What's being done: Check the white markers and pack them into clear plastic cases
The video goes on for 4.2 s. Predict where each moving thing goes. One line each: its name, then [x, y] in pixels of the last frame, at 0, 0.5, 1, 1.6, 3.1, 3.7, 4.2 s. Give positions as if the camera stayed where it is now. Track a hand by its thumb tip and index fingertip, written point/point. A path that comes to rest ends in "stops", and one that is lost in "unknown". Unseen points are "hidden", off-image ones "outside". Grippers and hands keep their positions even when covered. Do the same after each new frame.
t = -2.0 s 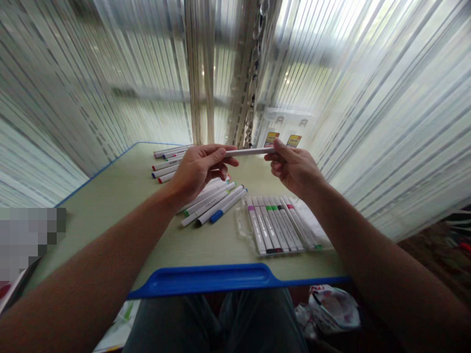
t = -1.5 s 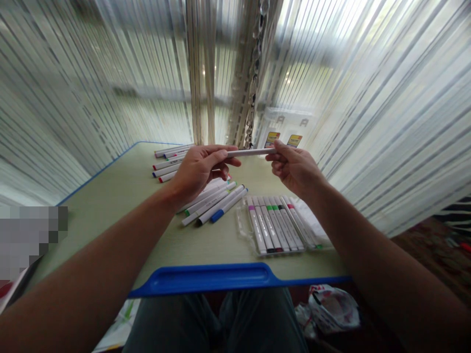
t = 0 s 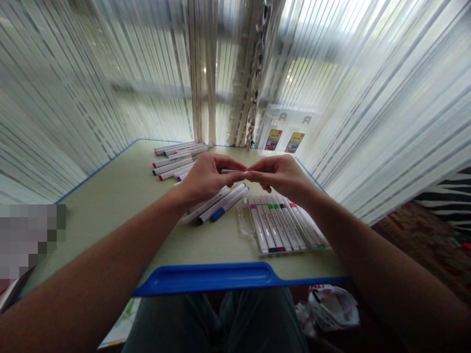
white marker: [245, 173] [244, 166] [247, 157] [249, 150] [245, 168] [237, 158] [236, 160]
left hand: [252, 178]/[248, 173] [238, 168]/[242, 163] [236, 157]/[235, 166] [229, 151]/[237, 149] [244, 168]/[247, 171] [219, 150]/[220, 150] [218, 154]/[218, 147]
right hand: [244, 175]/[245, 178] [253, 164]/[248, 168] [264, 149]/[258, 156] [273, 143]/[265, 147] [245, 172]/[249, 176] [253, 165]/[244, 161] [248, 174]/[244, 166]

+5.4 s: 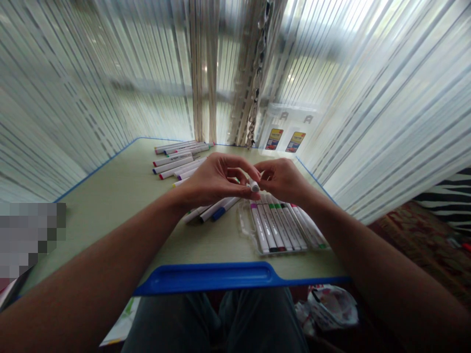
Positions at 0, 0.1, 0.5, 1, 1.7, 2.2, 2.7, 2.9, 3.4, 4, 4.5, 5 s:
white marker: [255, 184] [255, 184] [254, 179] [244, 157] [258, 157] [246, 172] [247, 173] [247, 173] [248, 174] [248, 174] [248, 174] [254, 167]
left hand: [260, 199]/[257, 185] [260, 197]/[257, 184] [260, 191]/[257, 179] [242, 152]/[237, 148] [245, 173]/[245, 172] [246, 177]/[246, 176] [247, 177]/[249, 178] [246, 177]/[249, 179] [247, 178]/[250, 181] [246, 179]/[252, 179] [245, 178]/[253, 179] [249, 177]/[254, 177]
right hand: [250, 182]/[244, 180] [250, 182]/[245, 181] [249, 183]/[247, 182] [251, 175]/[249, 175] [262, 153]/[262, 152] [244, 182]/[243, 171] [243, 181]/[242, 171] [243, 181]/[242, 172] [242, 183]/[242, 174] [242, 182]/[242, 174] [244, 182]/[242, 174] [248, 178]/[247, 170]

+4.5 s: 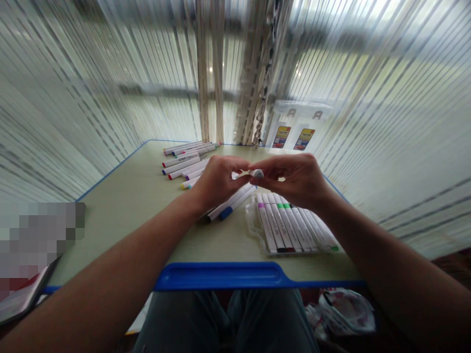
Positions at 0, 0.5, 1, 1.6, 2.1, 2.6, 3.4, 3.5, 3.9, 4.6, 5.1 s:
white marker: [255, 174] [261, 166] [257, 172] [256, 173] [271, 157] [267, 174] [354, 166] [365, 179] [346, 216] [320, 210] [317, 210]
left hand: [252, 178]/[259, 178] [256, 176]/[261, 176] [252, 177]/[255, 177] [253, 179]/[256, 180] [254, 168]/[256, 166] [252, 154]/[254, 153] [365, 120]/[357, 129] [381, 173]/[371, 180] [362, 260]/[358, 246] [346, 245]/[337, 241] [344, 247]/[339, 243]
right hand: [250, 182]/[248, 173] [255, 177]/[253, 169] [252, 185]/[251, 172] [252, 182]/[251, 173] [269, 156]/[269, 157] [256, 173]/[259, 172] [342, 159]/[338, 141] [349, 168]/[344, 155] [329, 195]/[325, 182] [314, 204]/[307, 192] [312, 207]/[304, 195]

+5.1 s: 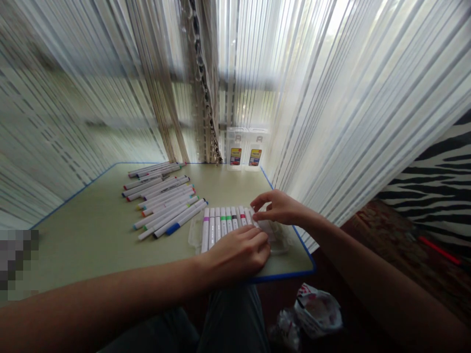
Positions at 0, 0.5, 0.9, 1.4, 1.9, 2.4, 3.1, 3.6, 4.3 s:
white marker: [253, 222] [254, 221] [254, 222] [256, 223] [254, 232] [254, 232] hidden hidden hidden
white marker with pale pink band: [163, 207] [163, 207] [163, 207] [163, 207] [163, 207] [163, 207] [163, 207] [167, 206] [177, 186]
left hand: [264, 252]/[265, 249] [264, 252]/[268, 250] [262, 253]/[264, 251] [262, 254]/[261, 253] [250, 274]/[251, 265] [150, 169]/[160, 170] [165, 189]/[167, 191] [165, 209]/[167, 211] [169, 190]/[170, 189]
right hand: [253, 218]/[250, 209] [253, 219]/[250, 211] [252, 220]/[251, 211] [251, 222]/[250, 212] [254, 202]/[257, 201] [196, 181]/[198, 182] [186, 198]/[185, 199] [180, 198]/[183, 202] [186, 174]/[192, 187]

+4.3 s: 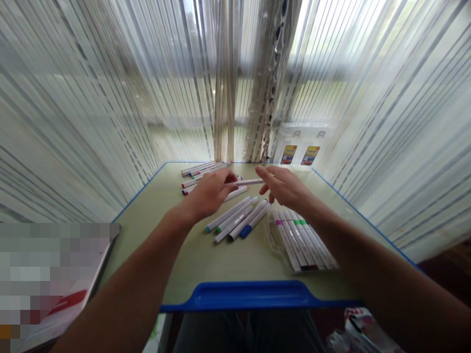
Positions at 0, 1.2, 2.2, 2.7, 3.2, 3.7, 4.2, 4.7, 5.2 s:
white marker with pale pink band: [247, 182] [258, 178] [257, 171] [253, 173] [257, 171] stops
left hand: [237, 187]/[236, 185] [252, 182]/[251, 182] [245, 176]/[244, 170] [241, 168]/[241, 176] [243, 172]/[249, 170] [249, 183]/[253, 168] [243, 173]/[250, 175] [249, 182]/[252, 172] [245, 175]/[250, 175]
right hand: [254, 170]/[256, 184] [263, 174]/[261, 180] [270, 169]/[269, 173] [267, 169]/[266, 176] [274, 164]/[273, 172] [275, 163]/[276, 169] stops

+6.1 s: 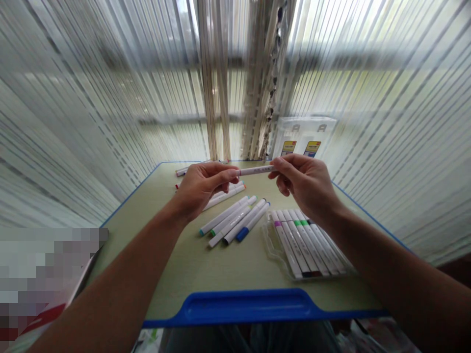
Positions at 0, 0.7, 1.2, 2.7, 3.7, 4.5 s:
white marker with pale pink band: [252, 171] [252, 173] [252, 174] [254, 185] [251, 180] [248, 172]
left hand: [241, 175]/[240, 173] [242, 176]/[239, 177] [243, 181]/[241, 173] [253, 190]/[252, 185] [243, 180]/[247, 179] [228, 171]/[229, 171]
right hand: [272, 160]/[272, 170] [262, 173]/[259, 172] [261, 172]/[259, 174] [250, 189]/[256, 188] [254, 182]/[251, 183] [267, 174]/[253, 170]

